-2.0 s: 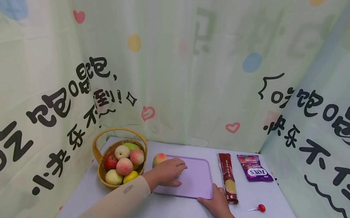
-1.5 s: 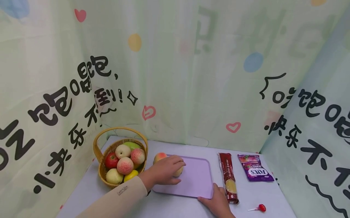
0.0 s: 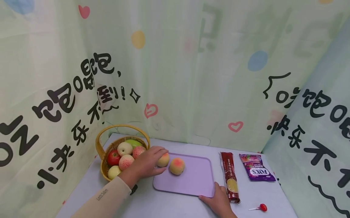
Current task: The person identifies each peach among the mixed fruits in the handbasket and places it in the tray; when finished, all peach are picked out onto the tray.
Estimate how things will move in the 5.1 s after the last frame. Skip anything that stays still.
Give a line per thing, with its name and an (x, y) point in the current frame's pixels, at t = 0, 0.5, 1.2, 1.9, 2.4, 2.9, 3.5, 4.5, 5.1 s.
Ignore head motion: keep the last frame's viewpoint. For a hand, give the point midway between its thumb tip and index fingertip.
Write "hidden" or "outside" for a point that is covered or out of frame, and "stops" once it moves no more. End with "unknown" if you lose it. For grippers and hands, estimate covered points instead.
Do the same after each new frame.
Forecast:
left hand: (172, 159) (165, 155) (154, 153) (147, 154) (144, 156) (142, 157) (141, 159) (138, 160) (137, 161)

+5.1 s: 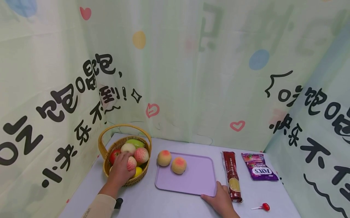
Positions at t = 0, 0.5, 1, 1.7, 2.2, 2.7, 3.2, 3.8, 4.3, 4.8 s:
pink speckled cream peach: (129, 163) (128, 162) (128, 161) (130, 159) (132, 157) (136, 156) (140, 155) (145, 156) (150, 156) (154, 155)
left hand: (139, 161) (138, 160) (138, 158) (140, 156) (143, 155) (146, 153) (150, 152) (155, 153) (158, 153) (163, 152)

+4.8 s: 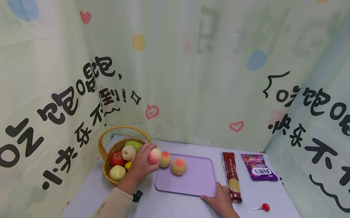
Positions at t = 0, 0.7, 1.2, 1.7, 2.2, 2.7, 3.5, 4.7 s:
pink speckled cream peach: (154, 156) (160, 156) (165, 157) (170, 157) (175, 157) (177, 158) (184, 159) (192, 163)
left hand: (163, 153) (170, 154) (174, 155) (179, 155) (184, 155) (186, 155) (193, 157) (200, 162)

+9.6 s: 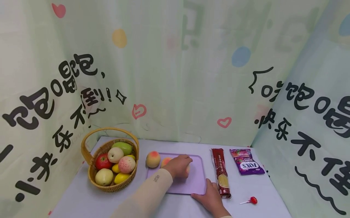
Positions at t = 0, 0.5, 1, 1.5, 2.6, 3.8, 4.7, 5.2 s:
left hand: (194, 166) (192, 165) (193, 165) (193, 166) (171, 156) (152, 152) (141, 153) (138, 154)

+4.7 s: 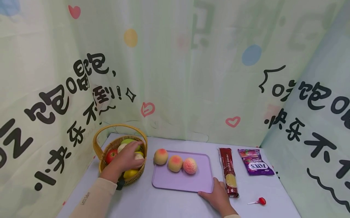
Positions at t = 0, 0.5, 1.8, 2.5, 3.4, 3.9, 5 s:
pink speckled cream peach: (137, 159) (137, 159) (137, 160) (137, 158) (132, 155) (132, 154) (144, 158)
left hand: (149, 150) (146, 151) (146, 161) (146, 157) (143, 154) (143, 153) (155, 156)

